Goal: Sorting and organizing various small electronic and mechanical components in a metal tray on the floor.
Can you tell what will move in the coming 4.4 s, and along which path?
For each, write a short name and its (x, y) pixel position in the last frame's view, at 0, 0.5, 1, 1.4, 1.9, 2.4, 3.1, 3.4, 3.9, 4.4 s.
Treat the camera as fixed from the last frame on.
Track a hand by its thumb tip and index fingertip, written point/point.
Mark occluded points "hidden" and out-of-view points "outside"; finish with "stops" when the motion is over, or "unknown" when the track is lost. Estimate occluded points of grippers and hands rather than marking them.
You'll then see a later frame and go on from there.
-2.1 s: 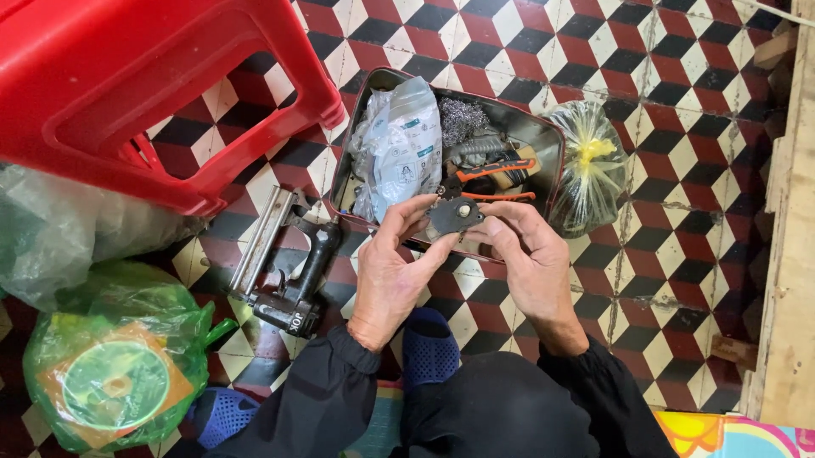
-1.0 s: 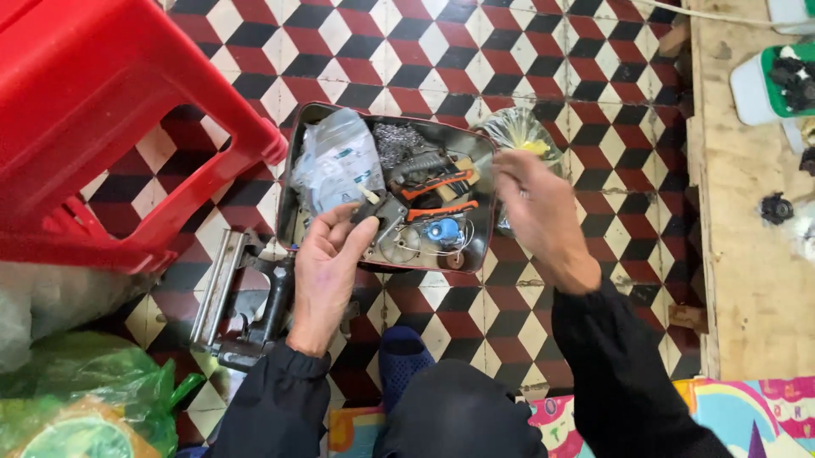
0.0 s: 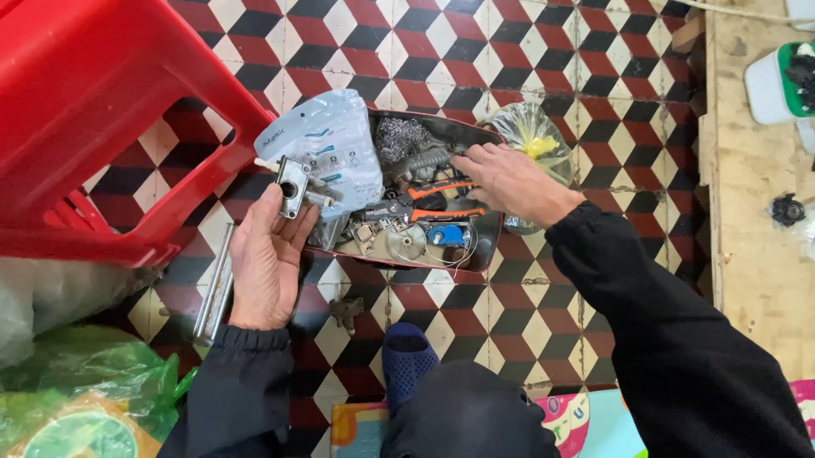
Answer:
silver metal valve with white stem: (295, 186) (296, 186) (296, 190) (297, 191) (386, 234) (404, 221) (325, 250) (309, 251) stops
grey valve with blue cap: (446, 235) (446, 235) (425, 214) (421, 193) (420, 181) (433, 185) (342, 214) (320, 214) (324, 213) (326, 209)
left hand: (274, 190)/(279, 186) (273, 192)/(278, 187) (273, 192)/(278, 191) (276, 196)/(279, 190) (366, 219)/(372, 208) (420, 177)/(405, 192) (333, 198)/(330, 199) (301, 196)/(317, 204) (303, 203)/(315, 195) (304, 200)/(318, 194)
right hand: (473, 193)/(457, 164) (463, 203)/(459, 197) (434, 199)/(428, 183) (435, 173)/(429, 169) (441, 167)/(434, 172) (442, 164)/(435, 163) (459, 248)/(458, 236) (456, 236)/(463, 223) (458, 219)/(439, 193) (483, 208)/(458, 194)

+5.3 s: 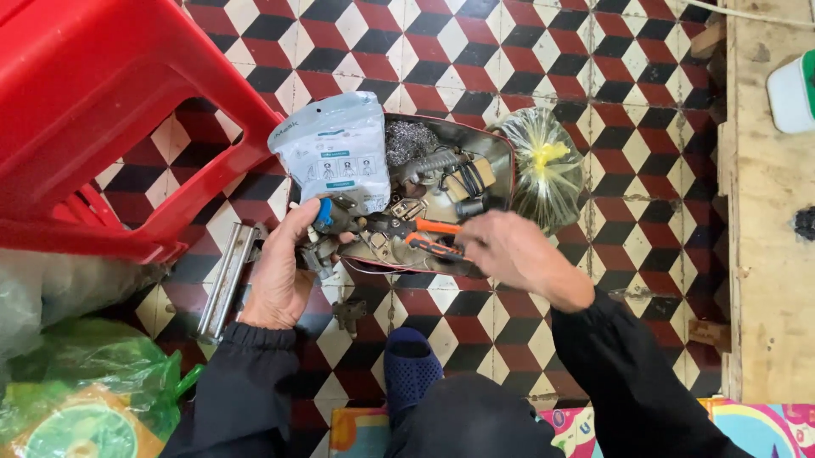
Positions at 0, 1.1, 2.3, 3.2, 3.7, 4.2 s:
orange-handled pliers: (420, 234) (540, 234) (569, 140) (457, 28) stops
silver spray gun: (430, 165) (430, 165) (430, 165) (430, 165) (430, 175) (464, 172)
steel wool scrubber: (407, 141) (407, 141) (407, 141) (407, 141) (407, 141) (440, 135)
right hand: (471, 238)/(456, 237) (533, 286)/(497, 237) (525, 162)/(529, 162) (459, 208)/(474, 160) (439, 190)/(438, 160) (467, 185)/(467, 172)

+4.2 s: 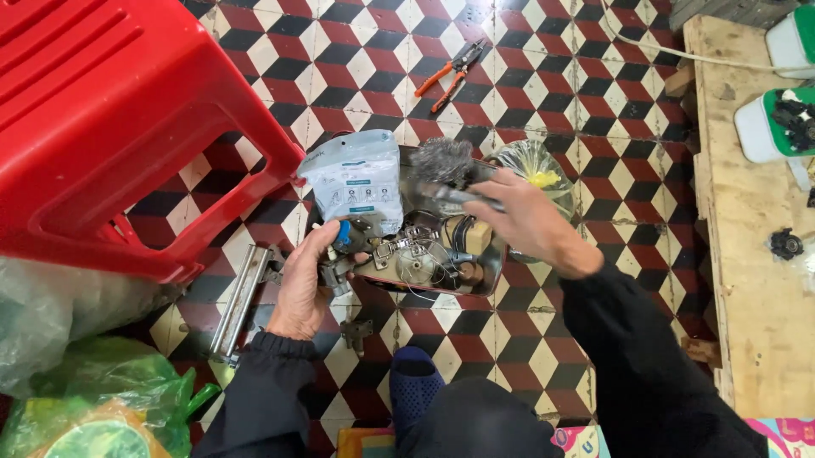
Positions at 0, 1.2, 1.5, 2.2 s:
grey valve with blue cap: (354, 235) (351, 238) (351, 235) (425, 248)
silver spray gun: (465, 193) (503, 180) (472, 178) (516, 194)
steel wool scrubber: (442, 162) (429, 189) stops
left hand: (331, 225)/(340, 221) (332, 226)/(340, 217) (331, 227)/(340, 219) (435, 241)/(417, 222)
right hand: (468, 205)/(467, 194) (541, 192)/(534, 211) (497, 198)/(491, 196) (549, 219)/(521, 231)

